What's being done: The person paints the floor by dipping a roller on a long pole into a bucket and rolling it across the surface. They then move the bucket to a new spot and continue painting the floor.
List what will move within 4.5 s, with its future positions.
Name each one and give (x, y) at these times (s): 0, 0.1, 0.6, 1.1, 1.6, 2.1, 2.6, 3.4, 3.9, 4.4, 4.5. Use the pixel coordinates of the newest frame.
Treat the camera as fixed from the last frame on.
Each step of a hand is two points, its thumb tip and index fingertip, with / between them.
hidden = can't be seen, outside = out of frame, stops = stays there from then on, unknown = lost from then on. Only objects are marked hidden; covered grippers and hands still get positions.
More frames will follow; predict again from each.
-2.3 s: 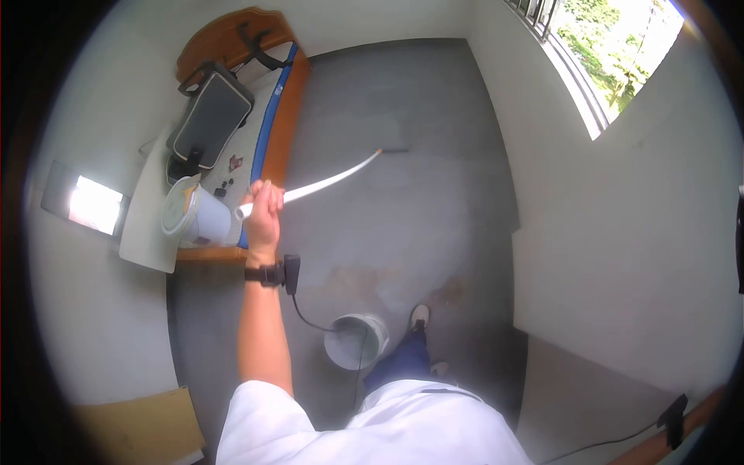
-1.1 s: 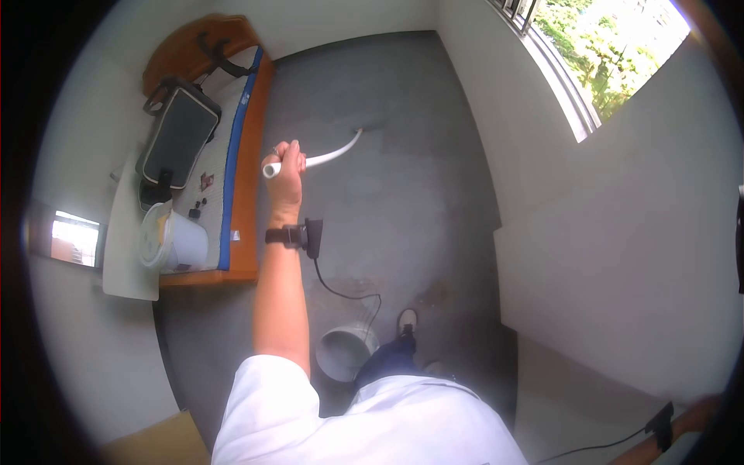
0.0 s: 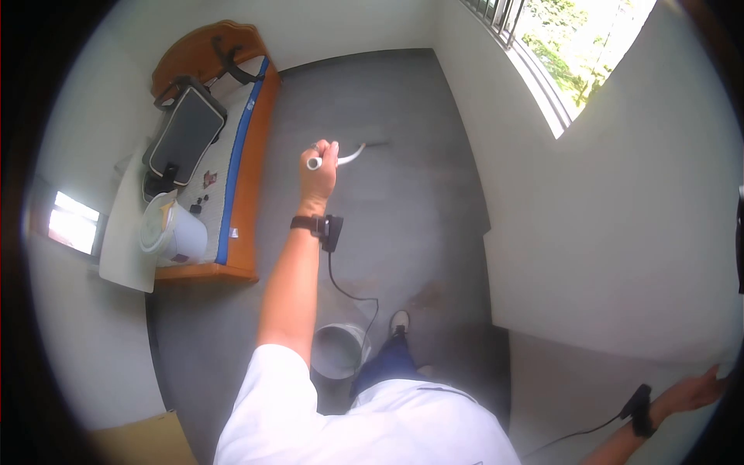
paint roller on long white pole: (346, 158) (348, 151) (323, 266) (325, 193) (340, 283) (336, 326) (276, 281) (261, 265) (229, 259) (230, 205) (228, 210)
left hand: (335, 145)/(330, 166) (338, 138)/(333, 158) (333, 335)/(326, 346) (347, 223)/(339, 235) (368, 354)/(358, 365) (363, 437)/(352, 446) (275, 347)/(265, 355) (259, 346)/(255, 351) (206, 315)/(208, 317) (193, 244)/(199, 246) (187, 247)/(195, 249)

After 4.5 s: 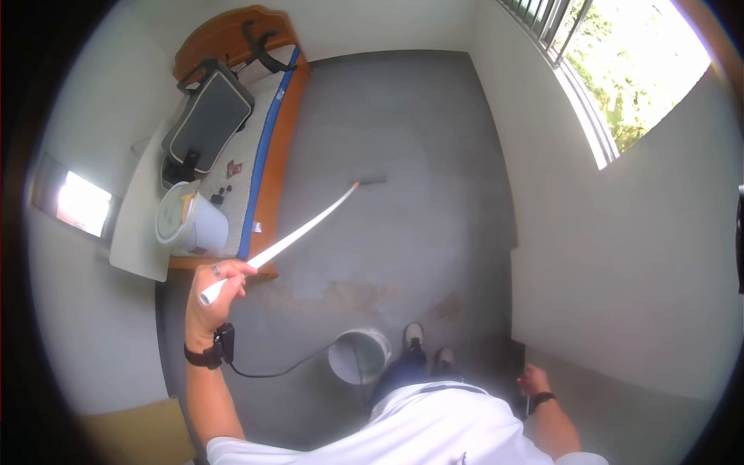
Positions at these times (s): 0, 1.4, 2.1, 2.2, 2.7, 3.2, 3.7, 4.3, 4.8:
paint roller on long white pole: (293, 236) (330, 176) (311, 297) (307, 277) (353, 196) (395, 364) (406, 448) outside (366, 440)
left hand: (242, 278)/(250, 279) (326, 201)/(328, 200) (290, 374)/(290, 377) (287, 341)/(292, 342) (356, 228)/(357, 229) (377, 441)/(375, 445) outside outside outside
right hand: (528, 365)/(525, 368) (523, 361)/(522, 359) (517, 355)/(517, 352) (516, 354)/(518, 350) (523, 378)/(522, 378) (505, 358)/(503, 359) (394, 396)/(392, 401) (366, 429)/(364, 430) (359, 398)/(359, 402)

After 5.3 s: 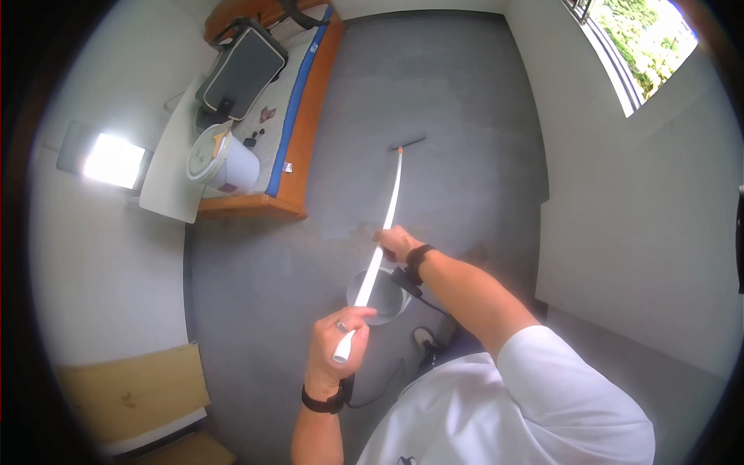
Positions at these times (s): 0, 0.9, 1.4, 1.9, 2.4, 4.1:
paint roller on long white pole: (379, 253) (382, 321) (335, 379) (334, 348) (333, 321) hidden
left hand: (363, 327)/(362, 331) (361, 420)/(362, 422) outside unknown
right hand: (376, 236)/(376, 243) (385, 275)/(388, 280) (359, 304)/(360, 307) unknown

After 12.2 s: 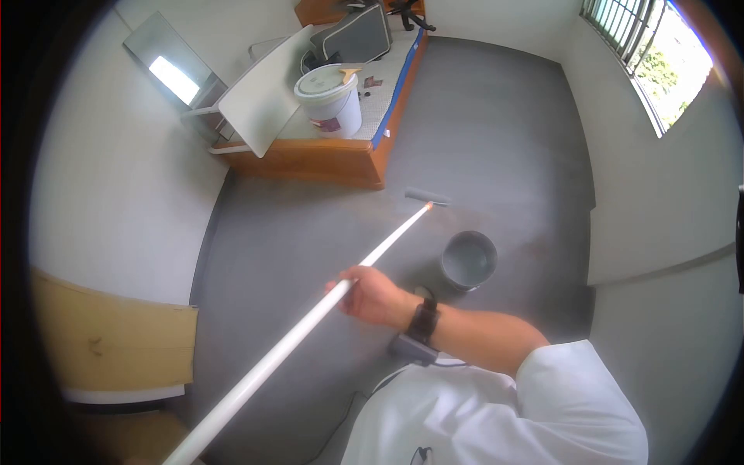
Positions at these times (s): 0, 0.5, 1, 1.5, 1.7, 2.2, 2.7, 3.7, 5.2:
paint roller on long white pole: hidden (327, 238) (323, 198) (319, 206) (318, 206) (316, 208) (316, 235) (364, 219) hidden

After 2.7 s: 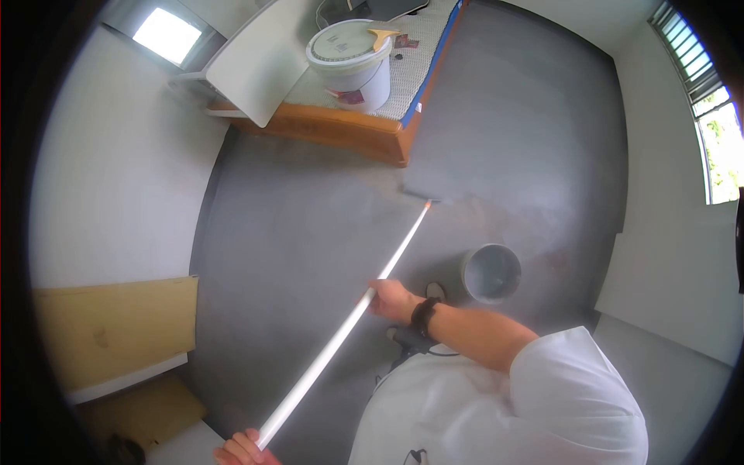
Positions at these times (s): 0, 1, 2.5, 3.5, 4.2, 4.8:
paint roller on long white pole: (345, 328) (415, 343) hidden (415, 249) (449, 306) (450, 397)
left hand: (236, 441)/(250, 454) outside unknown
right hand: (370, 283)/(366, 285) (434, 268)/(430, 276) unknown

